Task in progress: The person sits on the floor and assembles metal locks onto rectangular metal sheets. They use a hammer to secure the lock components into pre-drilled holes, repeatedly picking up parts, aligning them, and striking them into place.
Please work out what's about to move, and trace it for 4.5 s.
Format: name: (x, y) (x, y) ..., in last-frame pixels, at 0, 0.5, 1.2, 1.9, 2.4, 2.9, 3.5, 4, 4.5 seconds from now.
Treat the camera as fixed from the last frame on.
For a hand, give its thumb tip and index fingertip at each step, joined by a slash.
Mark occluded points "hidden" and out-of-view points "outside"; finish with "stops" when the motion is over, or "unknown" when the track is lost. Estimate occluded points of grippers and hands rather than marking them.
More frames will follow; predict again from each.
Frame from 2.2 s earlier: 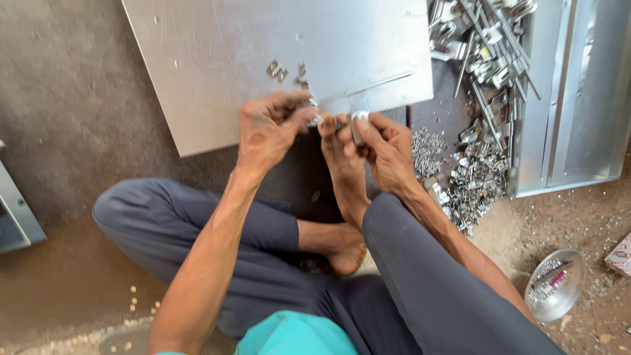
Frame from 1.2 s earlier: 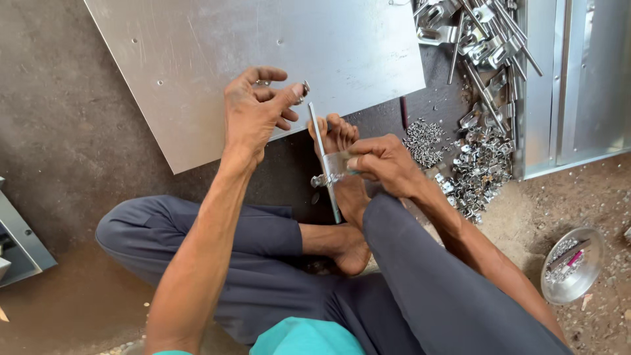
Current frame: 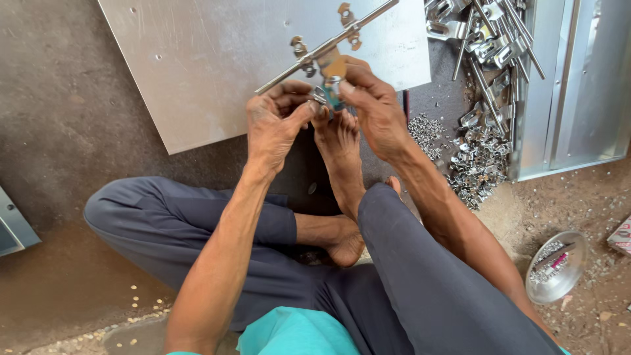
steel sliding bolt with hasp: (328, 51) (302, 79) (299, 91) (300, 91) (305, 95) (305, 91) (304, 86) (303, 82) hidden
red marker pen: (406, 104) (406, 104) (406, 104) (406, 104) (412, 128) (322, 108) (305, 109) (300, 108) hidden
left hand: (317, 105)/(311, 89) (284, 122)/(279, 105) (284, 94)/(277, 80) (293, 98)/(269, 37) (304, 98)/(276, 39) (303, 88)/(274, 59) (307, 86)/(280, 55) (309, 83)/(282, 52) unknown
right hand: (348, 87)/(332, 75) (330, 93)/(319, 80) (336, 96)/(315, 81) (439, 88)/(444, 89) (397, 139)/(400, 126) (321, 111)/(319, 101) (303, 111)/(300, 103) (297, 110)/(293, 102) (309, 37)/(309, 35)

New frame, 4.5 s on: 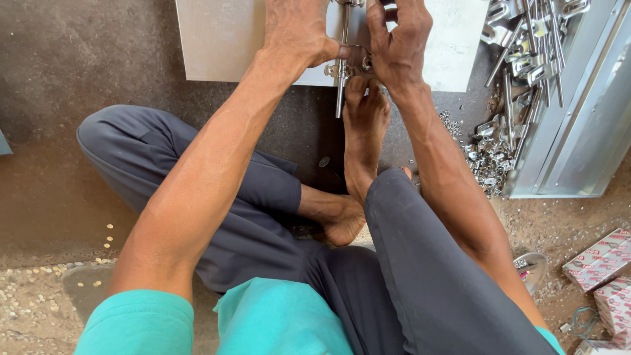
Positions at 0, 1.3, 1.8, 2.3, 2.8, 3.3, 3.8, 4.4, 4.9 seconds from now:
rectangular sheet metal panel: (330, 22) (330, 22) (330, 22) (330, 22) (330, 22) (330, 22) (330, 22) (330, 22) (353, 12)
steel sliding bolt with hasp: hidden (347, 54) (360, 57) (361, 58) (355, 95) (345, 105) (343, 110) (321, 99) (328, 129)
red marker pen: hidden (410, 68) (408, 75) (398, 83) (394, 83) (420, 82) (403, 115) (403, 115) hidden
right hand: outside (416, 59)/(407, 60) (396, 77)/(386, 75) (394, 83)/(396, 72) (391, 76)/(392, 66) (408, 89)/(412, 84) (350, 88)/(357, 89) (402, 110)/(411, 103) (476, 46)/(466, 67)

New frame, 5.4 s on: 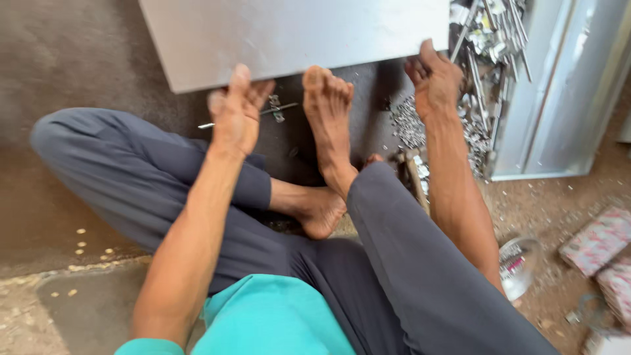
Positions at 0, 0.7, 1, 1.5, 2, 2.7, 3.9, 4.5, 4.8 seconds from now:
wooden-handled hammer: (414, 177) (414, 177) (435, 178) (413, 100) (382, 90) (406, 83) (521, 78) (453, 75) (494, 92)
steel punch: hidden (284, 143) (261, 50) (307, 41) (309, 37) (335, 31) (351, 15) (352, 16) (357, 18)
left hand: (242, 70)/(249, 67) (298, 137)/(287, 144) (287, 63)/(285, 51) (312, 49)/(311, 29) (306, 40)/(308, 30) (334, 37)/(334, 21) (357, 8)/(354, 8) (356, 25)/(357, 18) (360, 27)/(363, 8)
right hand: (428, 42)/(426, 58) (411, 190)/(432, 186) (435, 202)/(446, 196) (419, 160)/(418, 135) (402, 142)/(404, 126) (411, 139)/(413, 128) (463, 131)/(452, 129) (429, 137)/(427, 129) (430, 129)/(425, 125)

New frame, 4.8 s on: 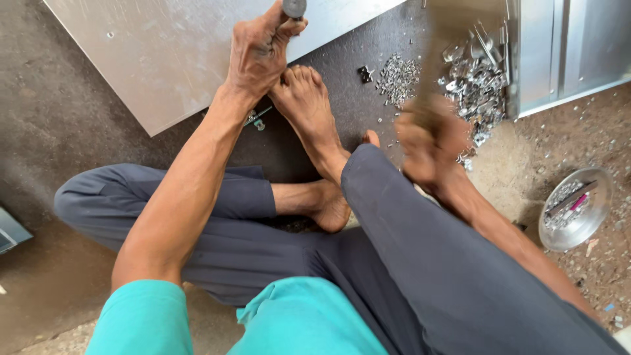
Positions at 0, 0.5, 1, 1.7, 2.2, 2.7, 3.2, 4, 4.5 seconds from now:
wooden-handled hammer: (439, 54) (417, 12) outside (330, 16) (371, 2) (360, 2) (344, 11) (384, 124) (389, 129)
steel punch: (294, 12) (216, 10) (117, 49) (196, 20) outside outside (278, 62) (280, 144) hidden
left hand: (299, 19)/outside (211, 21)/(203, 1) (114, 60)/(122, 47) unknown
right hand: (398, 106)/(397, 100) (401, 46)/(414, 52) (387, 55)/(391, 41) (350, 72)/(354, 72) (366, 58)/(358, 48) (370, 66)/(368, 59) (381, 60)/(380, 62) (409, 149)/(419, 132) (404, 65)/(401, 49)

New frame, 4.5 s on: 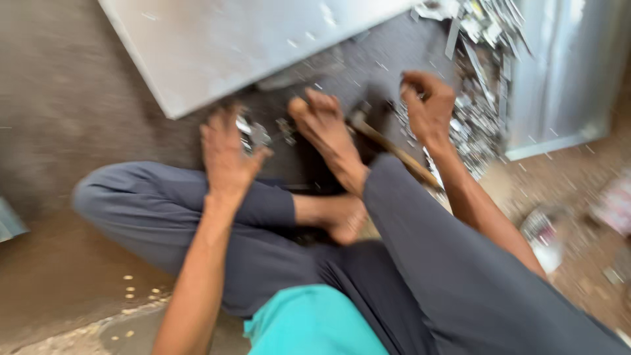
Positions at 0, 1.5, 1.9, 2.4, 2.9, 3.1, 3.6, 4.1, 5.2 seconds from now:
rectangular sheet metal panel: (242, 30) (242, 30) (242, 30) (242, 30) (242, 30) (242, 30) (242, 30) outside outside
small steel latch staple: (246, 128) (314, 124) (327, 98) (332, 96) (329, 104) (321, 98) (296, 29) (300, 38) hidden
grey steel anvil block: (301, 71) (301, 71) (301, 71) (301, 71) (301, 71) (301, 71) (301, 71) (301, 71) (277, 58)
left hand: (265, 146)/(232, 105) (311, 136)/(310, 124) (328, 113)/(328, 102) (333, 114)/(331, 101) (320, 119)/(321, 103) (309, 101)/(309, 86) (282, 30)/(284, 26) (181, 92)/(157, 65) (210, 12)/(222, 16)
right hand: (406, 87)/(405, 73) (425, 91)/(425, 87) (394, 94)/(398, 92) (345, 118)/(345, 108) (334, 104)/(333, 95) (331, 83)/(333, 77) (311, 24)/(311, 15) (291, 49)/(302, 34) (278, 86)/(288, 4)

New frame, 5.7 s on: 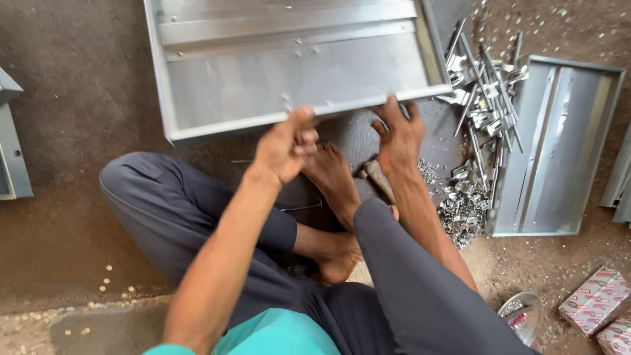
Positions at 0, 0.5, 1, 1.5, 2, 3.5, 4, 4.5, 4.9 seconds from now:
rectangular sheet metal panel: (296, 54) (281, 81) (289, 84) (288, 81) (291, 83) (334, 76) (326, 79) (279, 51) (279, 51)
wooden-handled hammer: (383, 183) (383, 183) (384, 162) (391, 128) (365, 131) (390, 124) (491, 216) (395, 192) (395, 192)
small square metal plate: (401, 173) (401, 173) (401, 173) (401, 173) (401, 173) (401, 173) (401, 173) (403, 164) (401, 157)
left hand: (305, 107)/(305, 112) (299, 125)/(297, 120) (306, 117)/(300, 109) (306, 116)/(294, 100) (307, 123)/(293, 105) (328, 114)/(315, 95) (333, 114)/(318, 99) (409, 171)/(417, 159) (395, 158)/(399, 160)
right hand: (389, 97)/(386, 93) (385, 154)/(388, 149) (399, 211)/(399, 199) (383, 176)/(378, 179) (377, 171)/(380, 188) (352, 170)/(356, 166) (397, 184)/(400, 182) (420, 194)/(422, 192) (439, 174)/(442, 174)

